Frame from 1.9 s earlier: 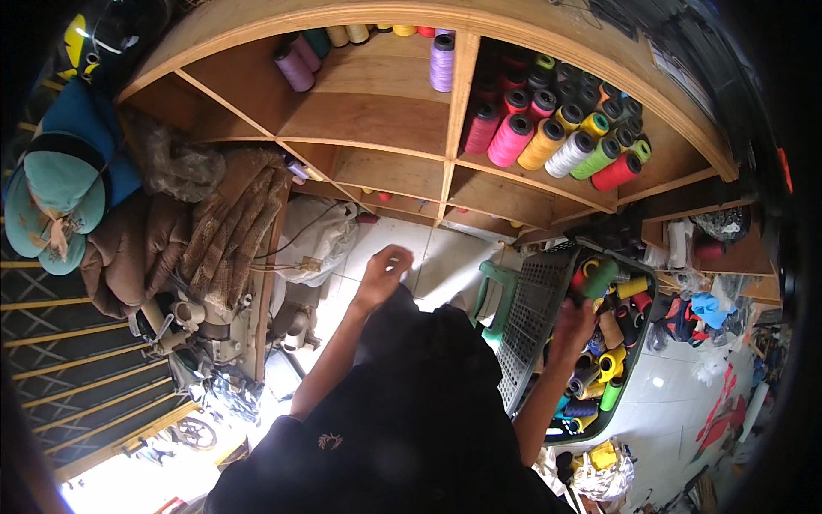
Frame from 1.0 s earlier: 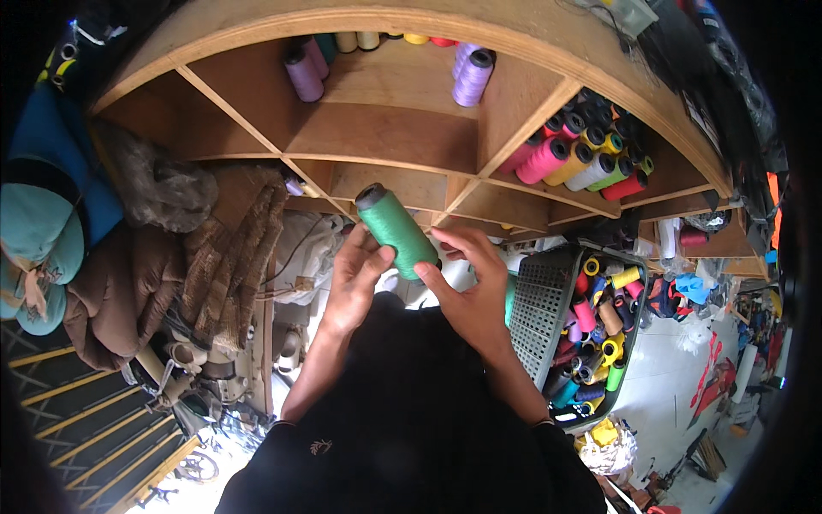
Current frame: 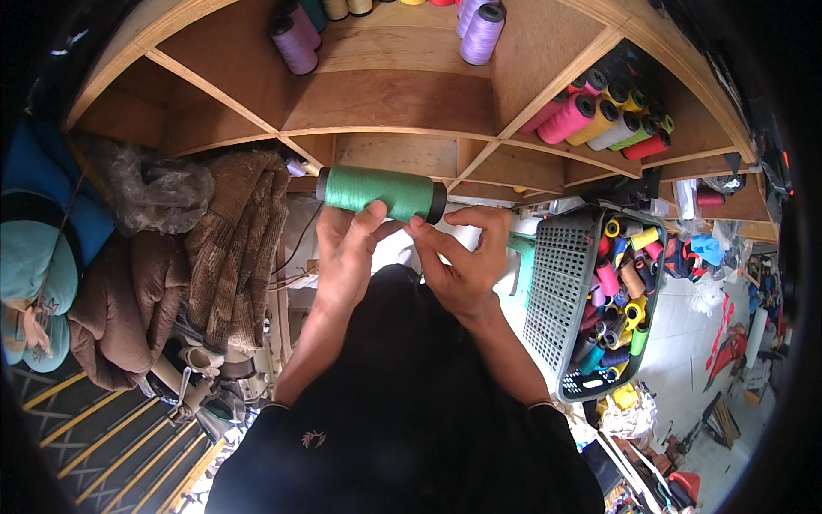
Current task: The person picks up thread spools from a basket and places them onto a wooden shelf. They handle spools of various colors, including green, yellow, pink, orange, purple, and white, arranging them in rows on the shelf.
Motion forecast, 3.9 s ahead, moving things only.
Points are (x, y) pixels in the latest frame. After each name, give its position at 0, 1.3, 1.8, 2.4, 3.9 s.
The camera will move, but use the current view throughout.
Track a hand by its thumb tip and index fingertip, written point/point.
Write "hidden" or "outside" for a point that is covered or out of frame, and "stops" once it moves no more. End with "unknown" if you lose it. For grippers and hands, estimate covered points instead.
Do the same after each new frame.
green thread spool: (381, 193) (343, 12) (339, 15) (339, 22) (387, 11)
left hand: (375, 204)/(377, 184) (358, 76)/(348, 78) (350, 87)/(346, 92) (344, 108)/(341, 114) (366, 108)/(364, 108)
right hand: (415, 237)/(421, 222) (333, 29)/(351, 9) (330, 29)/(342, 9) (332, 27)/(350, 2) (386, 10)/outside

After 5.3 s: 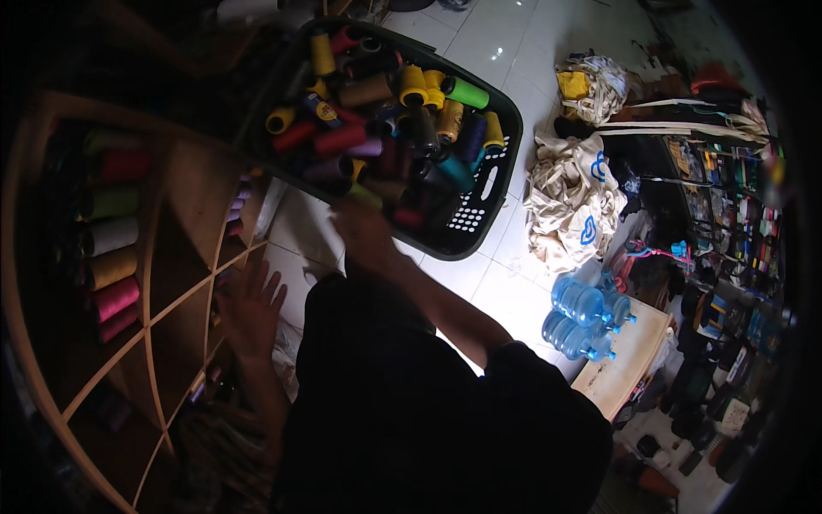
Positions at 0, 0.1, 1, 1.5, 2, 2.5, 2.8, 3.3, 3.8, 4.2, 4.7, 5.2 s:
yellow thread spool with black core: hidden hidden hidden hidden hidden hidden (416, 122) (293, 191) (231, 230) (228, 248) (237, 245) (416, 136)
white thread spool: hidden hidden (424, 132) (419, 129) (394, 148) stops
left hand: (217, 293)/(250, 264) (226, 300)/(251, 280) (292, 339)/(293, 334) (302, 338)/(303, 338) (301, 335)/(302, 333) (302, 336)/(303, 335) (298, 329)/(300, 328) (300, 220)/(298, 197) (270, 240)/(230, 222) (245, 271)/(224, 247) (246, 274)/(236, 241) (274, 265)/(264, 256)
right hand: (334, 226)/(333, 210) (384, 195)/(387, 183) (395, 187)/(416, 170) (405, 150)/(427, 138) (405, 136)/(414, 129) (409, 123)/(411, 120) (437, 123)/(435, 118) (344, 201)/(332, 173) (246, 238)/(235, 214) (244, 237)/(248, 231) (253, 256)/(238, 212) (403, 144)/(425, 131)

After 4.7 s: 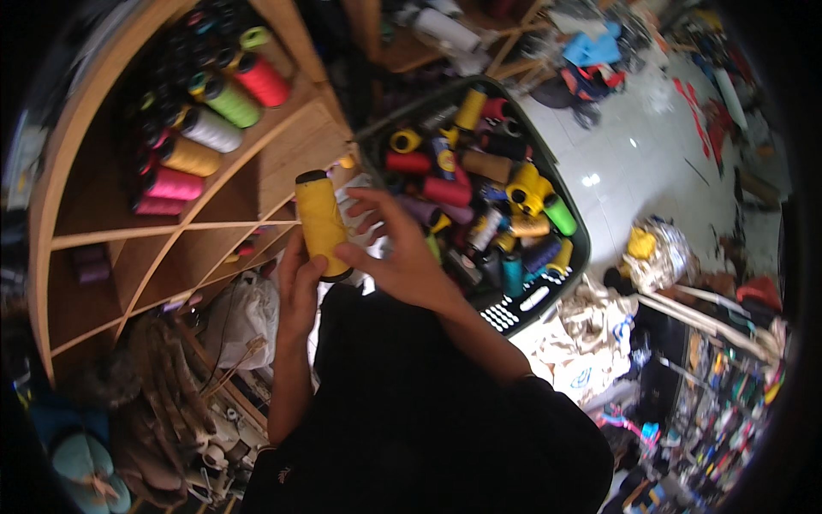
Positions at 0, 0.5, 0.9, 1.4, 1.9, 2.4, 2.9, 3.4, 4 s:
yellow thread spool with black core: (322, 225) (506, 229) (503, 236) (466, 229) stops
yellow thread spool with blue core: (470, 108) (470, 108) (470, 108) (470, 108) (470, 108) (468, 104) (484, 136) (282, 255) (159, 263)
golden yellow thread spool: (521, 182) (521, 182) (521, 182) (524, 180) (506, 223) hidden hidden hidden (504, 229)
left hand: (322, 257)/(325, 221) (330, 257)/(325, 244) (305, 272)/(301, 266) (307, 278)/(302, 274) (301, 323)/(301, 323) (300, 339)/(302, 341) (320, 251)/(310, 242) (301, 279)/(265, 247) (181, 287)/(151, 280)
right hand: (341, 249)/(351, 203) (489, 227)/(512, 227) (501, 210)/(529, 207) (512, 187)/(538, 195) (492, 226)/(507, 209) (468, 103)/(491, 88) (483, 132)/(517, 130) (278, 264)/(280, 215) (160, 294)/(153, 259)

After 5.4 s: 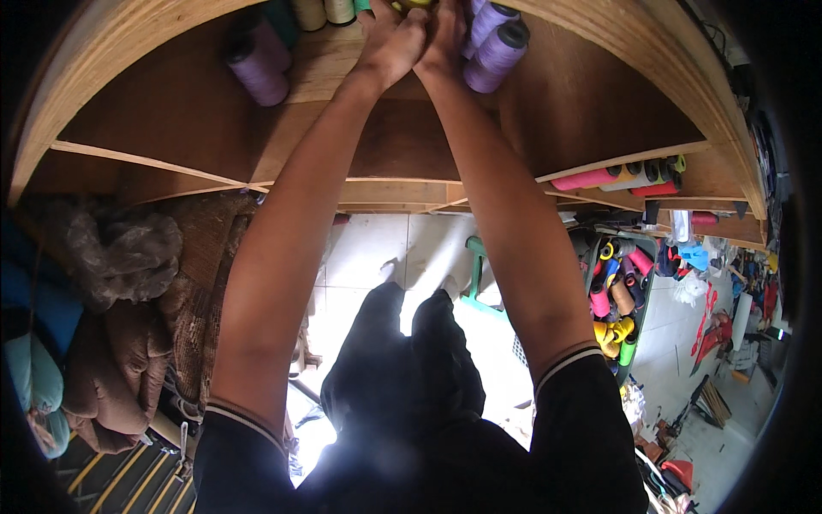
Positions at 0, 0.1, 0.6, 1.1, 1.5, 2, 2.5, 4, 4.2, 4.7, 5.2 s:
yellow thread spool with blue core: (414, 4) (412, 4) (406, 6) (415, 21) (415, 21) hidden hidden hidden hidden hidden hidden
dark pink thread spool: (598, 302) (598, 302) (598, 302) (598, 302) (598, 302) (598, 302) (595, 293) (593, 305) (609, 318) (623, 322) (621, 301)
left hand: (405, 1)/outside (405, 0)/outside (404, 1)/(394, 0) (409, 182)/(420, 144) (536, 346)/(553, 308) (542, 275)/(564, 297) (395, 278)/(400, 277) (398, 325)/(394, 325) (481, 305)/(475, 301) (620, 327)/(622, 294) (618, 315)/(619, 280)
right hand: (406, 1)/outside (405, 2)/outside (407, 1)/outside (464, 208)/(440, 137) (564, 300)/(520, 269) (537, 332)/(561, 296) (599, 290)/(611, 287) (588, 318)/(602, 304) (602, 334)/(615, 319) (627, 340)/(634, 331) (638, 358)/(637, 357)

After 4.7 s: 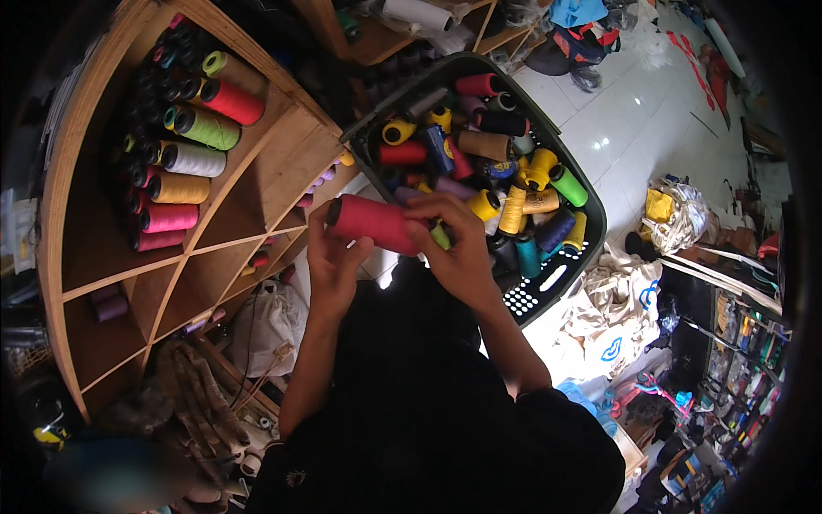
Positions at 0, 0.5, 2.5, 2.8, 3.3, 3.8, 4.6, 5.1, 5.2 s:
dark pink thread spool: (376, 225) (328, 220) (327, 261) (312, 274) (301, 231) (324, 247) (334, 269) (352, 258) (358, 262)
left hand: (369, 237)/(344, 202) (322, 243)/(284, 218) (305, 276)/(293, 231) (261, 275)/(294, 237) (282, 251)/(286, 235) (283, 260)/(294, 244) (298, 276)/(300, 248) (343, 270)/(323, 237) (353, 275)/(334, 235)
right hand: (407, 237)/(412, 215) (379, 273)/(384, 269) (367, 237)/(364, 223) (355, 250)/(361, 250) (401, 295)/(406, 294) (348, 296)/(339, 187) (357, 245)/(362, 247) (366, 284)/(363, 228) (368, 298)/(360, 235)

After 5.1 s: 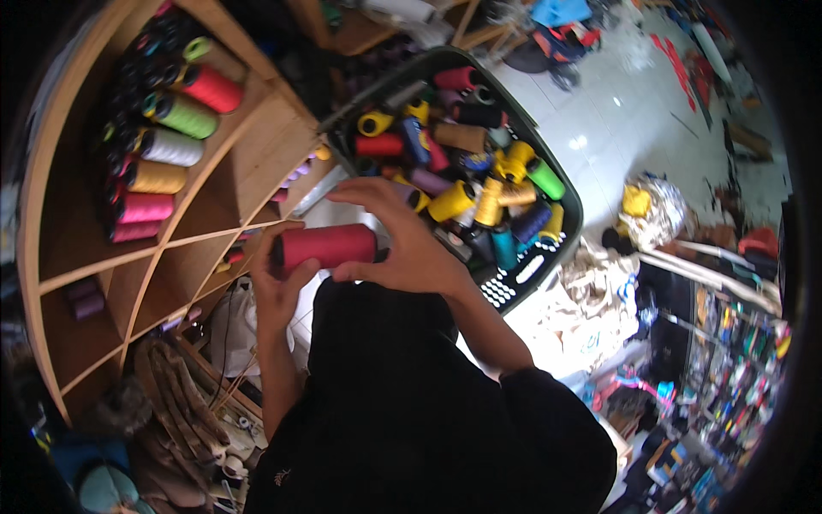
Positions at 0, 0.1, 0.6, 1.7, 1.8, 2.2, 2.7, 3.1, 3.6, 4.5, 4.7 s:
dark pink thread spool: (326, 247) (333, 250) (474, 219) (482, 266) stops
light purple thread spool: (429, 181) (429, 181) (429, 181) (471, 173) (501, 178) (508, 204) stops
orange thread spool: hidden hidden hidden hidden hidden hidden hidden hidden (388, 187) (181, 277) (165, 296)
left hand: (317, 258)/(296, 225) (327, 263)/(308, 222) (297, 266)/(293, 258) (298, 266)/(294, 261) (294, 270)/(290, 265) (288, 281)/(283, 274) (292, 292)/(288, 288) (289, 276)/(284, 271) (345, 238)/(328, 205) (221, 296)/(172, 295) (197, 310)/(160, 314)
right hand: (340, 270)/(337, 213) (342, 285)/(334, 221) (471, 236)/(486, 210) (491, 174)/(510, 165) (513, 174)/(531, 169) (416, 182)/(412, 166) (384, 170)/(384, 168) (406, 170)/(399, 167) (433, 173)/(436, 169) (188, 282)/(187, 272) (171, 299)/(175, 291)

